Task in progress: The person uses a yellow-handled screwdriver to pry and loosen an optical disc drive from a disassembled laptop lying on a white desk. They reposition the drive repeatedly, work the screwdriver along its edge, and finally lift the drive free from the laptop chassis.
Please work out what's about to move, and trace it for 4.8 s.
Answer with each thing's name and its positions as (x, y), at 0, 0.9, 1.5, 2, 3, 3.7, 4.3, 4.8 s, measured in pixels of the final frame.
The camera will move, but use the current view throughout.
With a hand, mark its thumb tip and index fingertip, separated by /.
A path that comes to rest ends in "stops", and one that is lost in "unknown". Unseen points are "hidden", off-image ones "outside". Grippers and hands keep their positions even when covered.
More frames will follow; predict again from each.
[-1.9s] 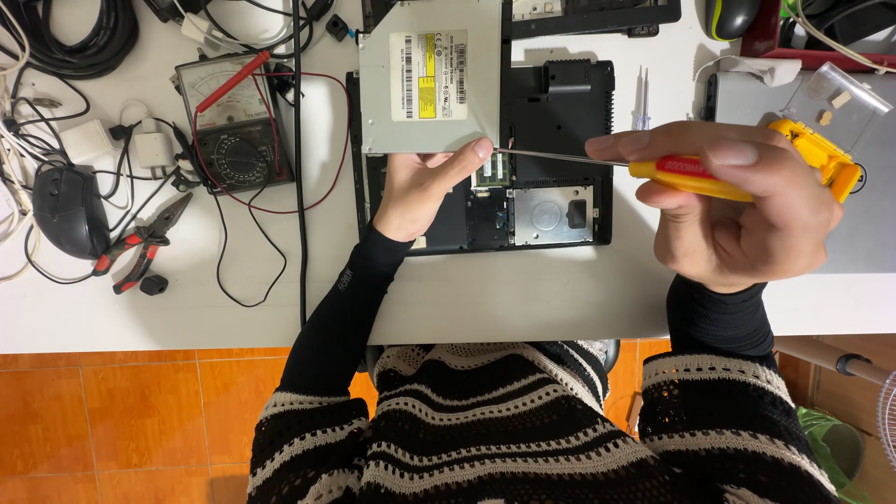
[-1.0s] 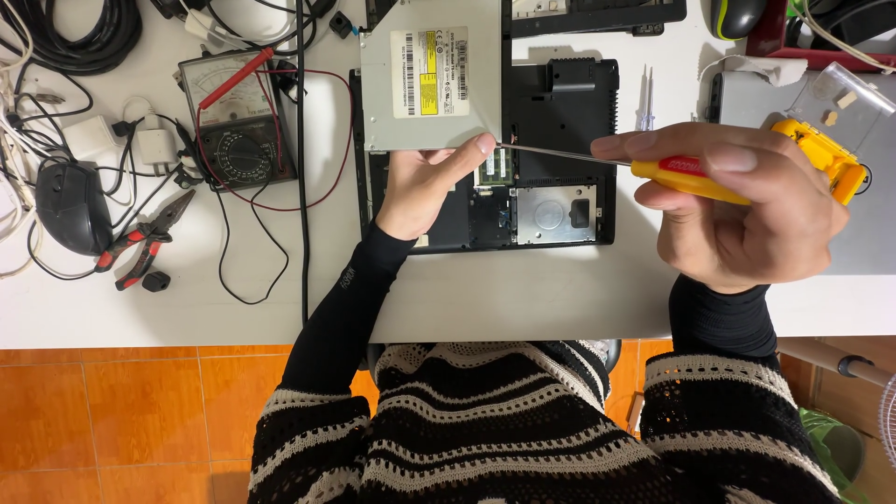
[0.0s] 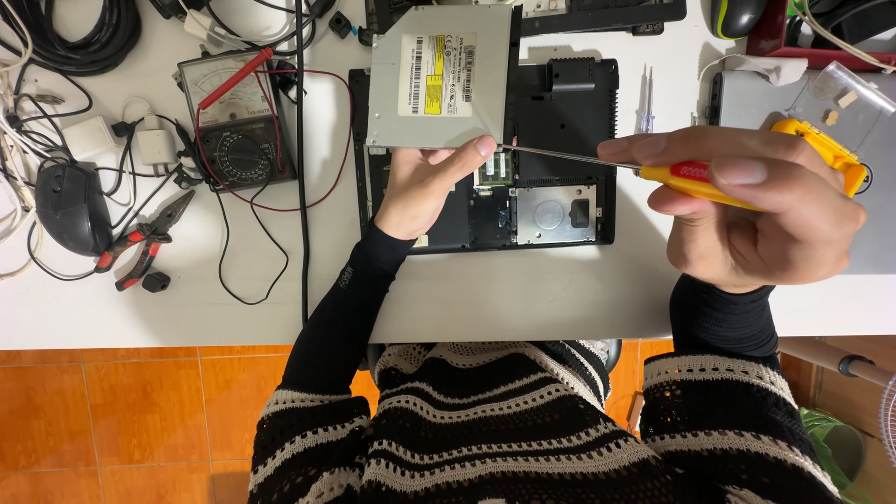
silver optical disc drive: (440, 76) (443, 75) (443, 77) (445, 78) (438, 71) (492, 114) (507, 125) (500, 116)
yellow and red handled screwdriver: (652, 171) (657, 168) (656, 171) (656, 175) (694, 142) outside outside (656, 155)
left hand: (484, 149)/(478, 113) (477, 146)/(472, 106) (475, 145)/(472, 111) (469, 141)/(469, 107) (479, 144)/(475, 104) (495, 175)/(450, 103) (494, 180)/(444, 93) (491, 149)/(483, 119)
right hand: (664, 190)/(716, 158) (680, 190)/(733, 162) (683, 200)/(716, 172) (676, 192)/(706, 181) (729, 172)/(752, 157) outside outside (691, 169)/(717, 165)

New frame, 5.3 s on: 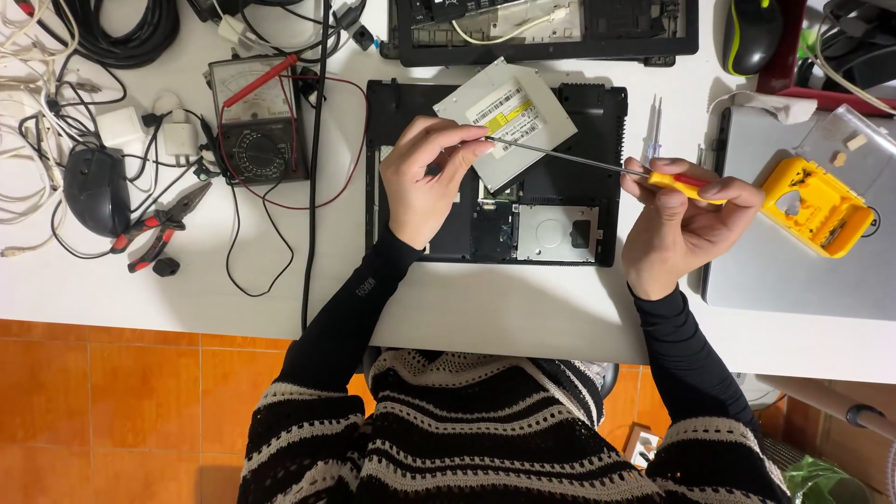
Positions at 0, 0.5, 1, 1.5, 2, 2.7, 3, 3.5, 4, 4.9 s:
yellow and red handled screwdriver: (641, 174) (640, 176) (638, 180) (638, 187) (639, 184) (636, 178) (633, 177) (633, 184) (631, 197) (641, 175)
left hand: (487, 146)/(479, 128) (480, 145)/(480, 136) (474, 142)/(478, 143) (466, 139)/(474, 141) (481, 152)/(485, 145) (479, 146)/(486, 141) (482, 146)/(488, 139) (473, 141)/(486, 139) (471, 141)/(483, 135) (486, 145)/(484, 135)
right hand: (676, 186)/(704, 191) (678, 189)/(705, 192) (679, 193)/(704, 194) (678, 207)/(707, 202) (675, 202)/(710, 185) (662, 180)/(695, 181) (660, 175)/(692, 181) (661, 185)/(694, 189) (649, 215)/(690, 197) (667, 184)/(693, 181)

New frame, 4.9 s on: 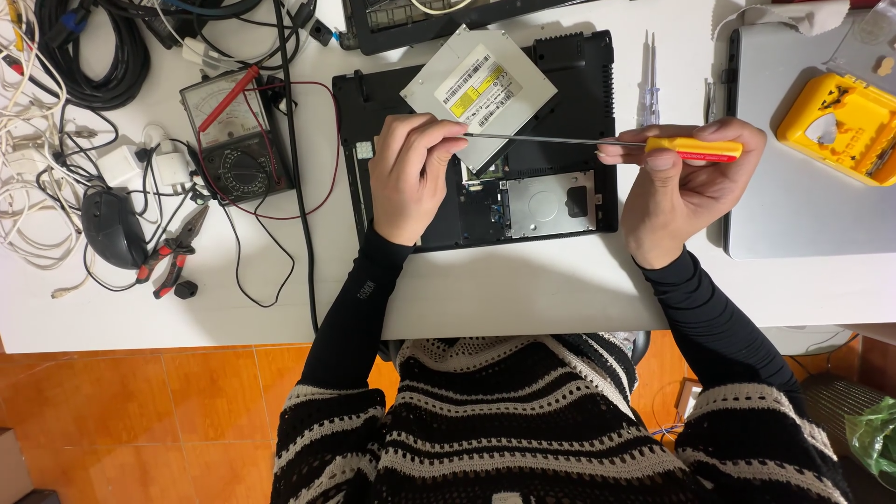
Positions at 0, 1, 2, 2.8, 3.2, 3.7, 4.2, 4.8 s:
silver optical disc drive: (479, 95) (478, 89) (393, 25) (351, 44) (343, 52) (350, 48) stops
yellow and red handled screwdriver: (636, 143) (659, 122) (711, 106) (661, 100) (601, 108) (578, 102) (572, 96) (562, 111)
left hand: (462, 136)/(456, 128) (492, 158)/(401, 61) (376, 94)/(386, 59) (390, 114)/(395, 70) (404, 118)/(394, 77) (409, 114)/(393, 72) (408, 112)/(398, 73) (414, 115)/(405, 76)
right hand: (664, 149)/(700, 140) (695, 131)/(736, 114) (763, 125)/(829, 92) (671, 100)/(823, 46) (614, 104)/(725, 67) (585, 96)/(684, 62) (581, 91)/(669, 61) (556, 111)/(657, 79)

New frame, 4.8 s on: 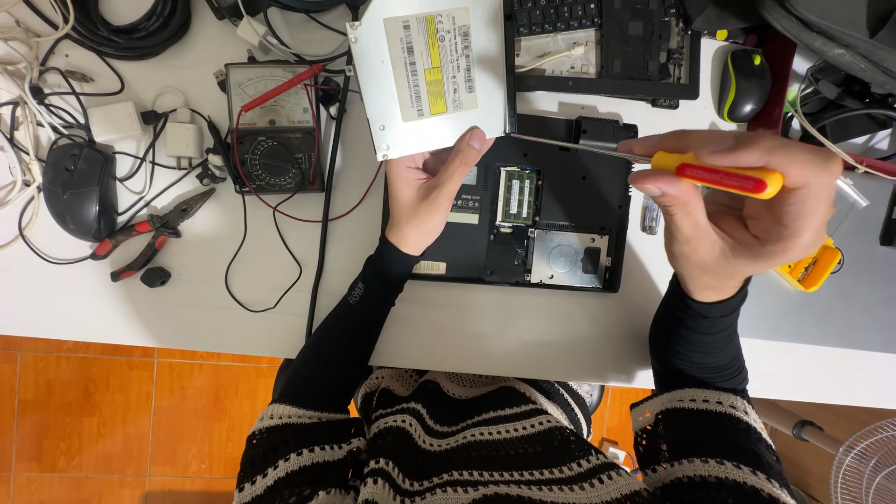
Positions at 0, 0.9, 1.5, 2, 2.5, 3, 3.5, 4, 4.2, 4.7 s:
silver optical disc drive: (433, 69) (442, 68) (436, 65) (437, 68) (439, 70) (441, 68) stops
yellow and red handled screwdriver: (650, 160) (621, 159) (614, 166) (612, 173) (612, 172) (607, 175) stops
right hand: (645, 158)/(732, 151) (628, 180)/(666, 146) (626, 181)/(668, 161) (617, 191)/(658, 164) (628, 193)/(646, 157) (613, 196)/(643, 175) (616, 194)/(641, 171) (618, 190)/(635, 174) (619, 184)/(649, 173) (615, 192)/(630, 180)

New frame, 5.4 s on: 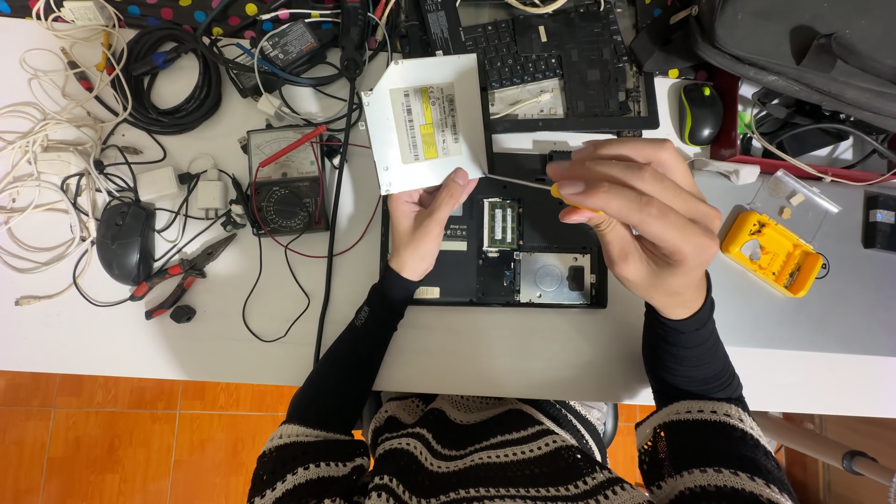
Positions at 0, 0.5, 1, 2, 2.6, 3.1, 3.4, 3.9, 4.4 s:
silver optical disc drive: (427, 123) (423, 124) (423, 122) (414, 118) (411, 117) (411, 119) (415, 119) (417, 122) (448, 147)
yellow and red handled screwdriver: (552, 188) (551, 188) (551, 188) (549, 188) (564, 177) (556, 184) (547, 189) (566, 183) (717, 208)
left hand: (459, 177)/(459, 153) (458, 177)/(455, 150) (458, 177)/(453, 150) (447, 172)/(443, 144) (449, 168)/(445, 140) (451, 172)/(444, 142) (452, 173)/(447, 143) (452, 174)/(446, 145) (427, 178)/(441, 154)
right hand: (560, 206)/(570, 185) (558, 208)/(572, 180) (570, 195)/(578, 193) (560, 207)/(571, 186) (621, 183)/(594, 157) (616, 191)/(581, 167) (588, 185)/(568, 179) (609, 183)/(597, 168) (782, 194)/(814, 151)

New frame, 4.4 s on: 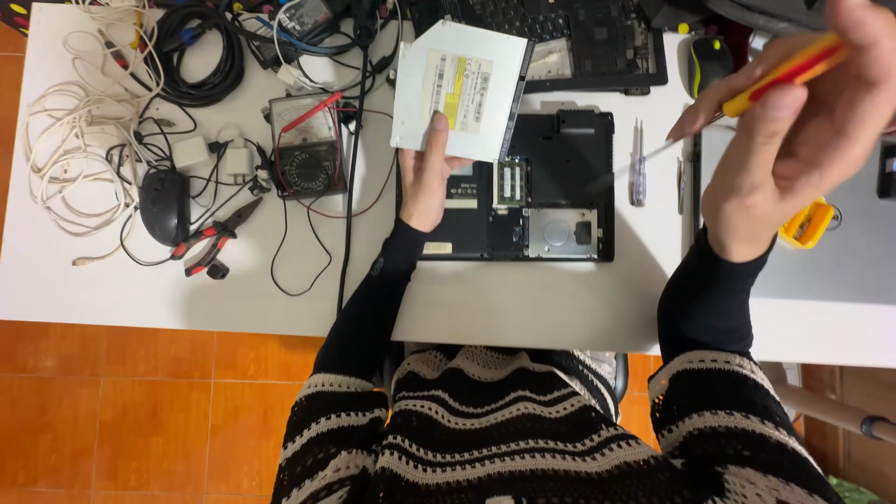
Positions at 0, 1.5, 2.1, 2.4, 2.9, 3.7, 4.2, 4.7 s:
silver optical disc drive: (459, 92) (613, 146) (549, 154) (496, 160) (443, 186) (484, 219) (487, 251) (488, 226)
yellow and red handled screwdriver: (722, 112) (667, 210) (596, 241) (560, 247) (625, 229) (564, 235) (567, 250) (570, 240)
black laptop chassis with exposed memory and drive bay: (505, 186) (497, 180) (544, 180) stops
left hand: (439, 123)/(453, 102) (408, 224)/(396, 199) (507, 247)/(485, 208) (462, 212)/(467, 202) (405, 211)/(408, 196) (454, 241)/(441, 219) (464, 253)/(460, 257) (449, 244)/(441, 215)
right hand: (787, 88)/(820, 37) (659, 176)/(652, 182) (582, 206)/(571, 192) (536, 214)/(519, 213) (609, 194)/(590, 187) (533, 213)/(524, 203) (533, 222)/(518, 217) (541, 222)/(532, 214)

